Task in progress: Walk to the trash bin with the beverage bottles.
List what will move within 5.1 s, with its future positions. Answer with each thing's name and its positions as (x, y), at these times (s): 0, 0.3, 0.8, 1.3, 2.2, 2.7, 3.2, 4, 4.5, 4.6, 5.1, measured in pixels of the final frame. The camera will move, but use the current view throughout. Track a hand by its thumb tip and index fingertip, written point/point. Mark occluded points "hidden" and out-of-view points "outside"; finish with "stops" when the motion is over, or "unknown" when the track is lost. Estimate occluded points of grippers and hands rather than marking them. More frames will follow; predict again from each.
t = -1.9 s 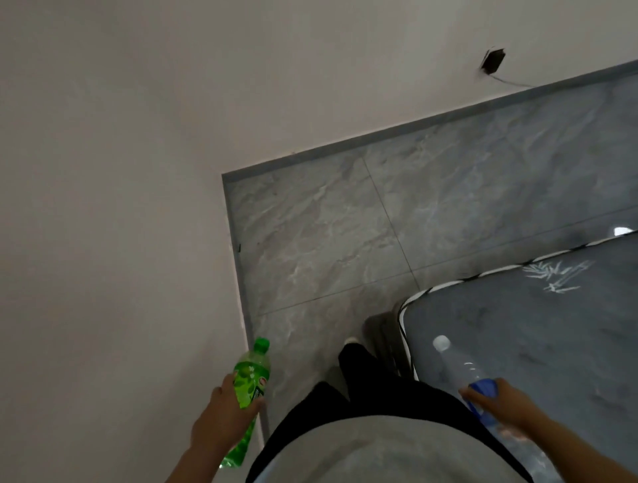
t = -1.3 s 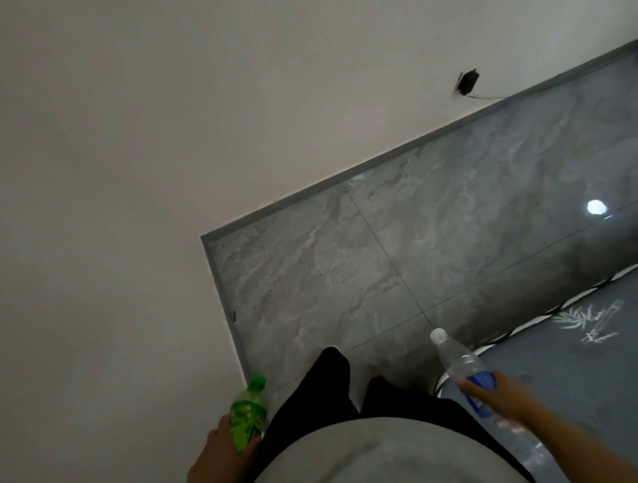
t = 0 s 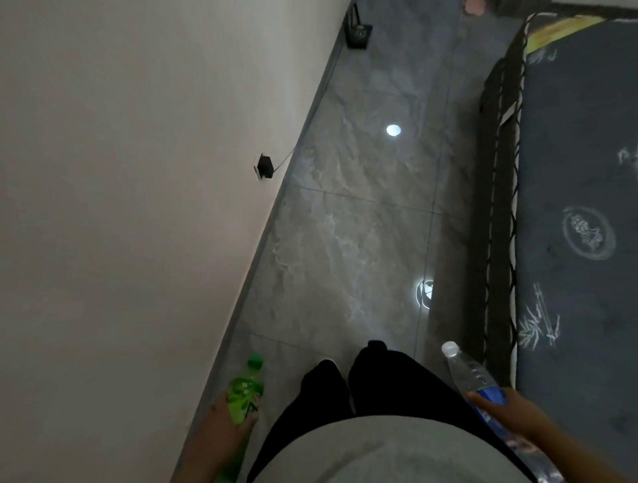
green soda bottle: (242, 408) (272, 297) (281, 224) (318, 116) (359, 35) outside outside outside outside outside outside
clear water bottle with blue label: (492, 406) (495, 360) (477, 224) (484, 183) (501, 61) (517, 18) outside outside outside outside outside
left hand: (259, 417)/(240, 397) (287, 300)/(265, 285) (293, 233)/(271, 228) (329, 116)/(313, 115) (368, 34)/(350, 38) outside outside outside outside outside outside
right hand: (470, 396)/(494, 404) (472, 350)/(492, 367) (460, 209)/(479, 223) (467, 170)/(482, 194) (489, 50)/(503, 71) (503, 16)/(509, 27) outside outside outside outside outside

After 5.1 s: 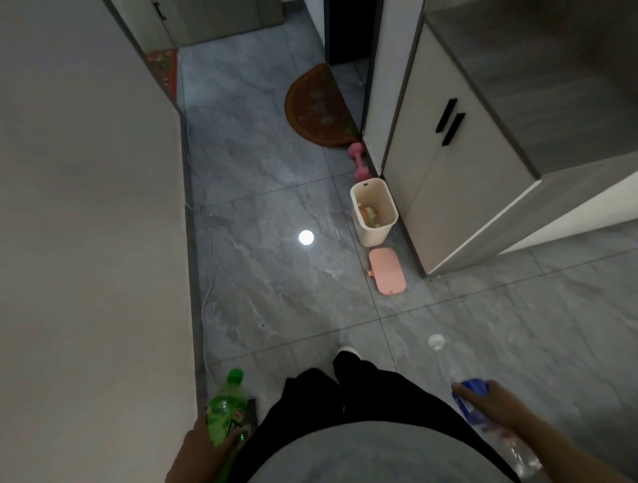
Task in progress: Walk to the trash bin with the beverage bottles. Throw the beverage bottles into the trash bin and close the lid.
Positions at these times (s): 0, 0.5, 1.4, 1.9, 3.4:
green soda bottle: (226, 418) (198, 307) (229, 162) (284, 120) (378, 213)
clear water bottle with blue label: (476, 401) (412, 306) (388, 198) (353, 210) (363, 218)
left hand: (246, 435)/(218, 420) (214, 318)/(193, 325) (237, 167)/(223, 170) (288, 121)/(288, 113) (368, 215)/(386, 215)
right hand: (452, 388)/(473, 403) (392, 287)/(412, 301) (375, 172)/(387, 184) (348, 179)/(357, 200) (363, 201)/(377, 208)

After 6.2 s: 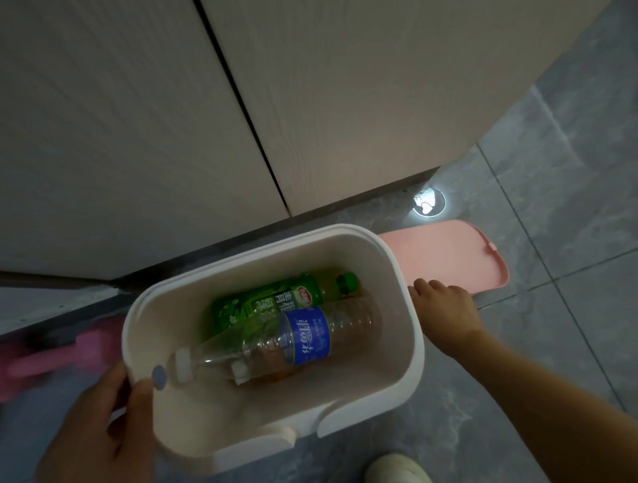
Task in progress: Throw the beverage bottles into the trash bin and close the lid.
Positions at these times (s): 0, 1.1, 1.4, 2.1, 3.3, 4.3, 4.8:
pink trash bin lid: (441, 260) outside (369, 327) (268, 351) (267, 342) stops
left hand: (144, 378)/(152, 353) (126, 383)/(154, 387) (124, 389)/(168, 370) (127, 408)/(150, 391) (134, 399)/(143, 375) (147, 400)/(150, 373) (151, 408)/(148, 365)

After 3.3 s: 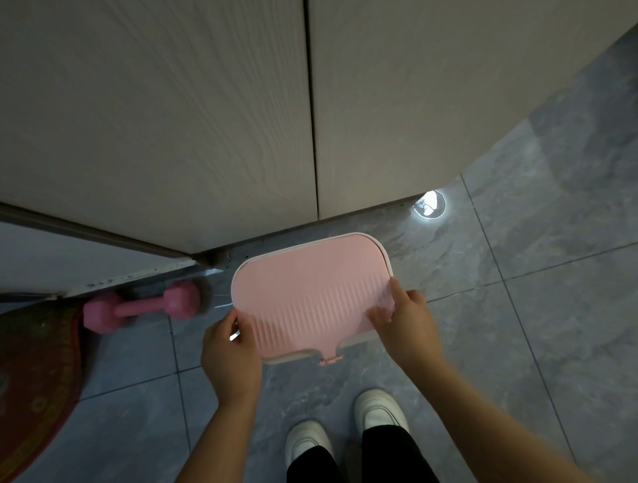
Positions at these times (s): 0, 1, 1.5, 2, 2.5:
left hand: (239, 319)/(239, 309) (247, 319)/(242, 308) (247, 325)/(241, 304) (253, 335)/(233, 301) (259, 336)/(245, 305)

